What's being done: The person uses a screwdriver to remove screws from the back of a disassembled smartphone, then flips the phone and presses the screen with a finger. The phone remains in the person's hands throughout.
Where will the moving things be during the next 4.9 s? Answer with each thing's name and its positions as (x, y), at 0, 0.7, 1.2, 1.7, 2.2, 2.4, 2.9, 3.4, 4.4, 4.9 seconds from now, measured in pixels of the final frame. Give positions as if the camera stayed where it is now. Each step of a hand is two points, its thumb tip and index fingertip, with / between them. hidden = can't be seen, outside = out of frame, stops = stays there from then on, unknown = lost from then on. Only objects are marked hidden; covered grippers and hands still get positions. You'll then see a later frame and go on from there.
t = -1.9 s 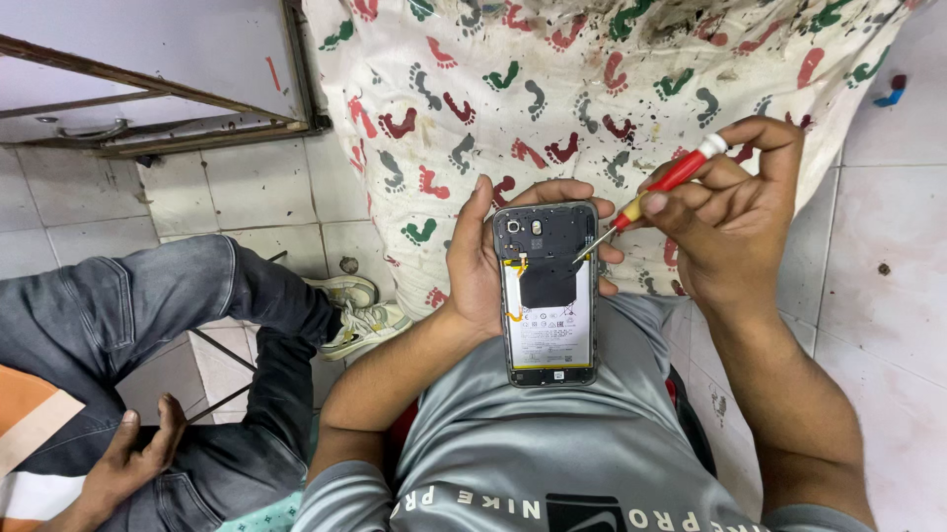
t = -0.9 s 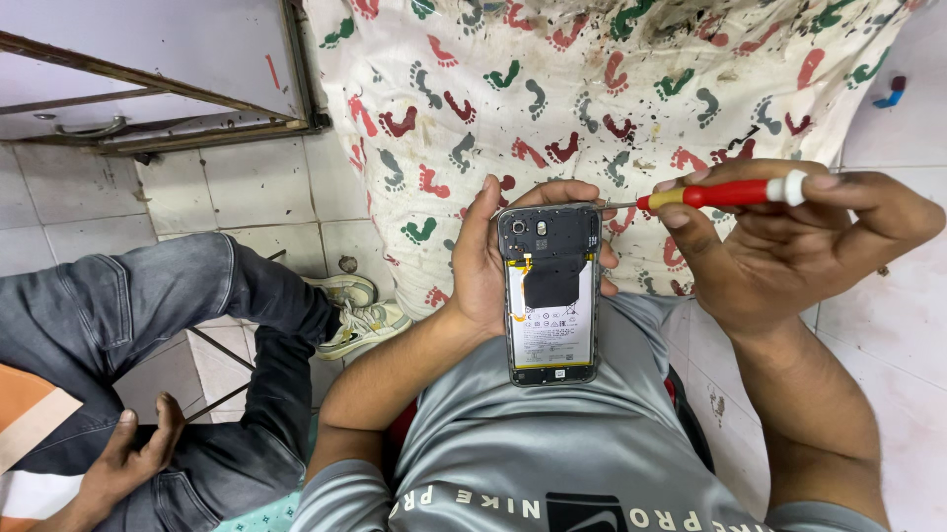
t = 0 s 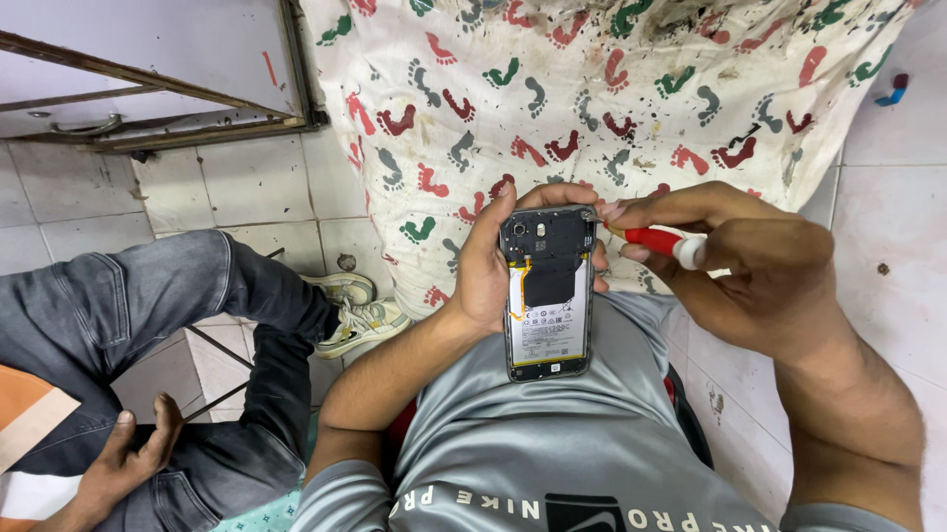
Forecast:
red and yellow screwdriver with white cap: (645, 238) (638, 254) (657, 258) (661, 269) (656, 254) (657, 239) (664, 218) (666, 171) (664, 174) (708, 188)
left hand: (503, 183)/(593, 197) (512, 193)/(594, 206) (517, 191)/(596, 214) (519, 191)/(600, 215) (517, 186)/(598, 207) (517, 188)/(599, 206) (517, 188)/(599, 206) (514, 189)/(598, 191) (519, 187)/(610, 210) (518, 190)/(600, 205)
right hand: (645, 262)/(725, 285) (613, 271)/(680, 293) (636, 274)/(690, 297) (636, 275)/(654, 247) (641, 277)/(711, 276) (636, 246)/(690, 233) (641, 237)/(762, 212) (665, 158)/(738, 127) (672, 147)/(754, 112) (711, 174)/(804, 158)

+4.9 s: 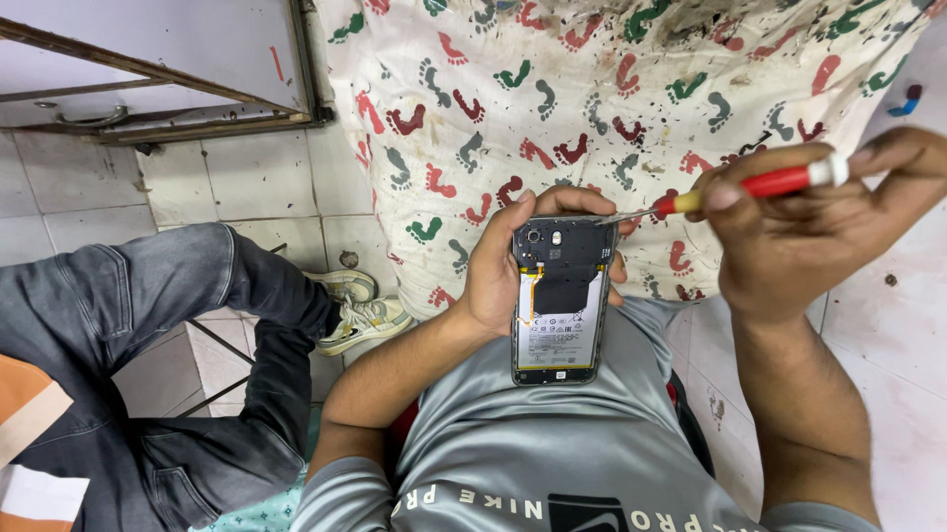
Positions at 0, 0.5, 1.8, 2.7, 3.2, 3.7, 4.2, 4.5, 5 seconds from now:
red and yellow screwdriver with white cap: (718, 195) (644, 253) (623, 258) (657, 232) (670, 209) (653, 168) (663, 165) (677, 156) (672, 155)
left hand: (526, 192)/(608, 209) (525, 194)/(602, 214) (524, 190)/(598, 215) (540, 176)/(620, 210) (539, 176)/(618, 206) (532, 176)/(599, 187) (530, 175)/(595, 194) (530, 175)/(590, 200) (528, 173)/(588, 201)
right hand: (721, 181)/(816, 167) (614, 262)/(655, 250) (609, 278)/(658, 295) (633, 240)/(672, 197) (638, 228)/(772, 209) (670, 156)/(734, 128) (682, 163)/(756, 119) (686, 157)/(757, 116) (678, 154)/(748, 121)

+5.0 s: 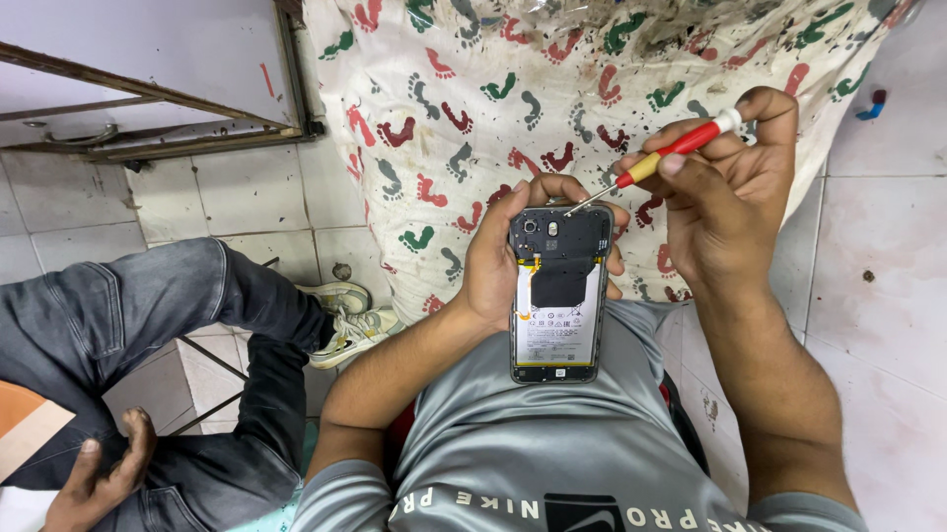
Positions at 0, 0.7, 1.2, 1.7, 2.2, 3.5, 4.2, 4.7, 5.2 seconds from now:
red and yellow screwdriver with white cap: (656, 161) (665, 193) (611, 257) (609, 242) (607, 223) (599, 222) (618, 163) (634, 205) (564, 273)
left hand: (517, 181)/(576, 207) (518, 181)/(573, 211) (524, 185)/(581, 209) (528, 182)/(582, 211) (524, 189)/(570, 211) (521, 187)/(575, 201) (514, 178)/(579, 188) (515, 180)/(572, 217) (518, 178)/(576, 212)
right hand: (661, 159)/(726, 127) (666, 187)/(772, 177) (590, 269)/(600, 246) (586, 255)/(653, 276) (587, 241)/(662, 247) (595, 256)/(657, 238) (637, 166)/(691, 119) (624, 206)/(733, 183) (580, 304)/(564, 259)

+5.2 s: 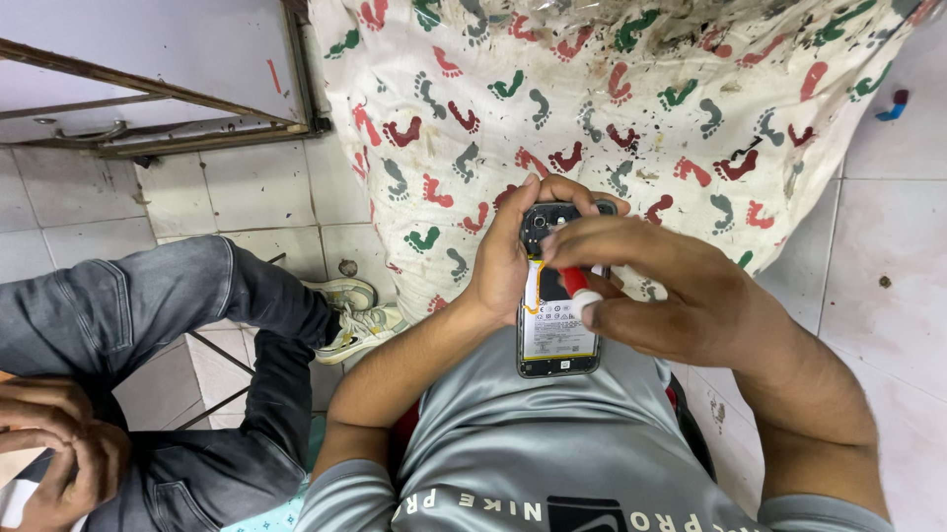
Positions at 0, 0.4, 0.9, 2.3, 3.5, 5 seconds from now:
red and yellow screwdriver with white cap: (571, 276) (594, 233) (597, 224) (622, 156) (622, 158) (600, 266)
left hand: (525, 178)/(583, 213) (531, 177)/(586, 195) (534, 177)/(587, 212) (530, 171)/(608, 185) (546, 184)/(617, 210) (557, 189)/(610, 219)
right hand: (587, 308)/(571, 262) (577, 272)/(639, 253) (581, 251)/(651, 223) (625, 160)/(696, 85) (588, 145)/(664, 86) (583, 296)/(633, 306)

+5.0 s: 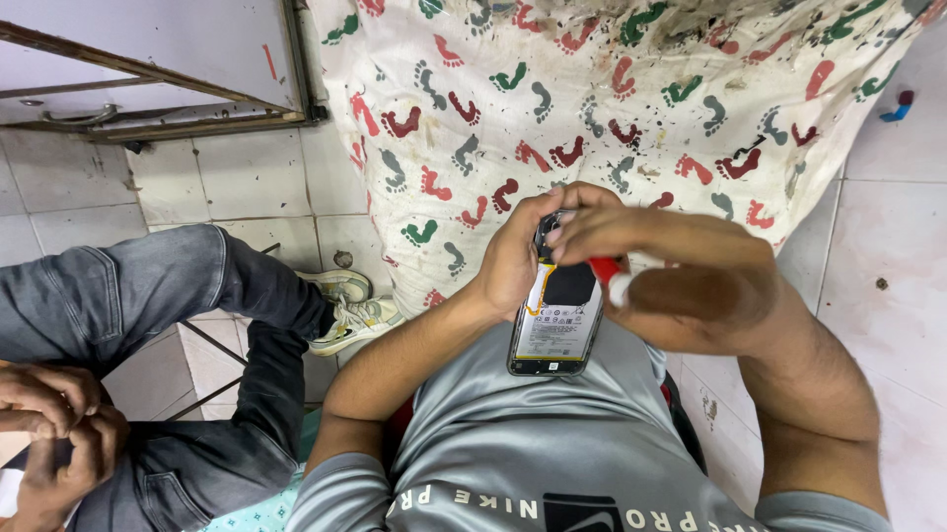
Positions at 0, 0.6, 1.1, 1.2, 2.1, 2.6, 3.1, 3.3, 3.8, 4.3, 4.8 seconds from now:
red and yellow screwdriver with white cap: (599, 263) (611, 229) (611, 222) (609, 244) (619, 210) (627, 151) (624, 210) (626, 223) (588, 255) (598, 175) (640, 180)
left hand: (557, 184)/(609, 216) (557, 192)/(614, 214) (558, 200)/(613, 222) (554, 185)/(594, 198) (557, 192)/(614, 207) (545, 171)/(622, 222) (535, 169)/(617, 200) (532, 165)/(619, 205) (528, 172)/(597, 188) (536, 168)/(632, 209) (550, 217)/(630, 230)
right hand: (582, 294)/(632, 305) (588, 251)/(659, 258) (584, 253)/(670, 237) (591, 267)/(642, 264) (593, 250)/(681, 212) (627, 142)/(690, 92) (608, 226)/(718, 193) (611, 245)/(709, 214) (568, 295)/(622, 279) (613, 172)/(661, 104) (659, 181)/(726, 120)

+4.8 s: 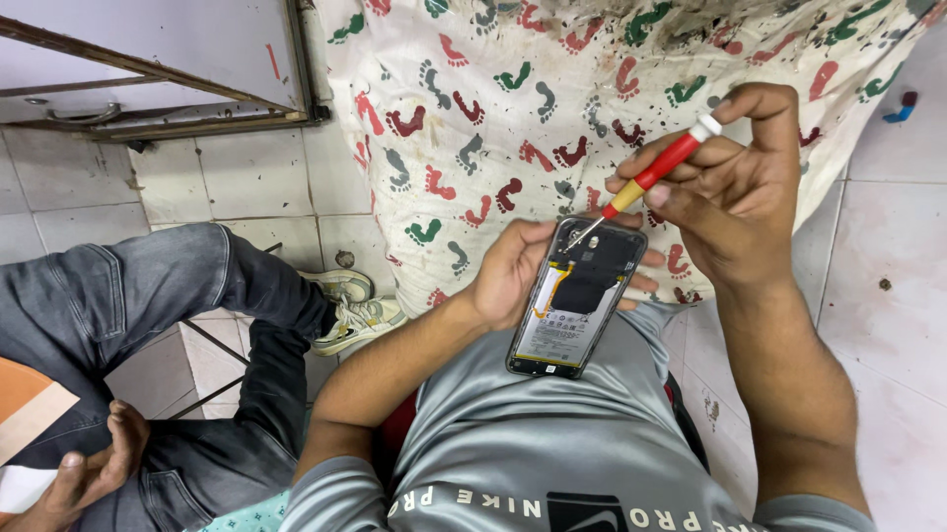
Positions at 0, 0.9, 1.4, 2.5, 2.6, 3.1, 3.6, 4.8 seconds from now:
smartphone with exposed battery: (573, 297) (550, 153) (551, 157) (560, 159) (560, 158) (561, 161) (559, 160) (546, 153)
red and yellow screwdriver with white cap: (644, 180) (601, 262) (579, 273) (586, 271) (581, 273) (587, 270) (599, 245) (582, 317)
left hand: (553, 217)/(633, 230) (481, 129)/(585, 110) (486, 136)/(582, 110) (491, 128)/(597, 118) (492, 134)/(595, 112) (495, 137)/(593, 116) (493, 124)/(602, 117) (481, 132)/(581, 104)
right hand: (662, 181)/(729, 121) (591, 274)/(660, 248) (570, 302)/(604, 283) (571, 280)/(602, 267) (574, 302)/(626, 285) (569, 288)/(620, 276) (609, 253)/(659, 216) (566, 311)/(620, 308)

